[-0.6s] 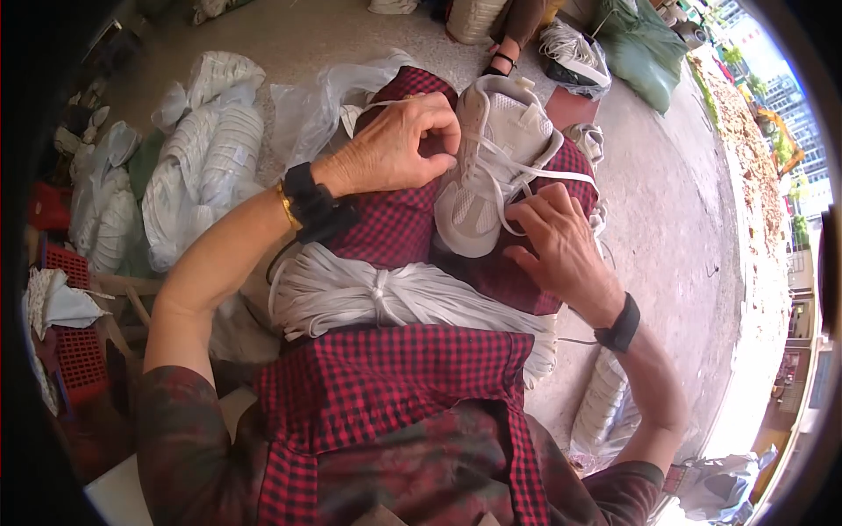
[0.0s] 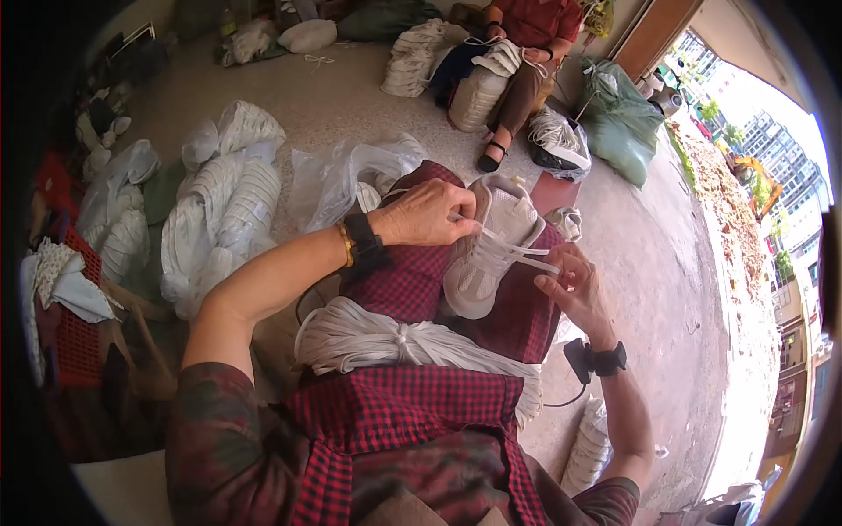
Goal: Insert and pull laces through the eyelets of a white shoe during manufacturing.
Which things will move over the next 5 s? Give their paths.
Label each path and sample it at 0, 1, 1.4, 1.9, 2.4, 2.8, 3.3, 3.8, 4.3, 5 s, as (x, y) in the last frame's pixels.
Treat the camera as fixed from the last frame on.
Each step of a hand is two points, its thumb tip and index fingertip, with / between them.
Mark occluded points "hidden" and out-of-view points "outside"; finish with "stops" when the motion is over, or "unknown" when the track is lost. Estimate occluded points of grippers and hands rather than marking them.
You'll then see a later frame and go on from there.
white shoelace: (503, 249) (494, 239) (495, 241) (493, 243) (492, 241) (497, 242) (494, 244) (520, 243) (568, 276) (493, 262)
white sneaker: (491, 246) (483, 245) (481, 245) (478, 245) (479, 245) (484, 246) (486, 248) (506, 247) (546, 273) (491, 249)
left hand: (479, 227)/(466, 213) (464, 224)/(457, 212) (465, 224)/(456, 217) (466, 227)/(453, 231) (456, 226)/(467, 212) (460, 233)/(466, 217) (400, 174)/(403, 168) (243, 31)/(246, 24) unknown
right hand: (536, 279)/(551, 282) (539, 254)/(541, 250) (538, 248)/(542, 251) (528, 243)/(530, 245) (530, 258)/(538, 259) (536, 261)/(541, 257) (564, 271)/(562, 263) (725, 303)/(726, 300) (762, 346)/(766, 338) (564, 233)/(562, 237)

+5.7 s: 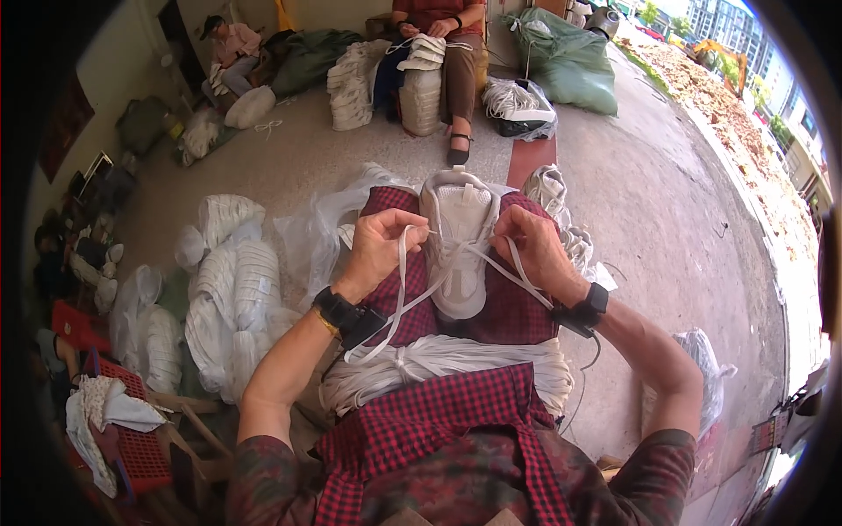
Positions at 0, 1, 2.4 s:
white sneaker: (459, 243) (459, 241) (455, 262)
left hand: (424, 230)/(425, 224) (433, 233)/(431, 230) (453, 198)/(444, 178)
right hand: (496, 238)/(502, 234) (490, 236)/(502, 234) (518, 219)/(500, 226)

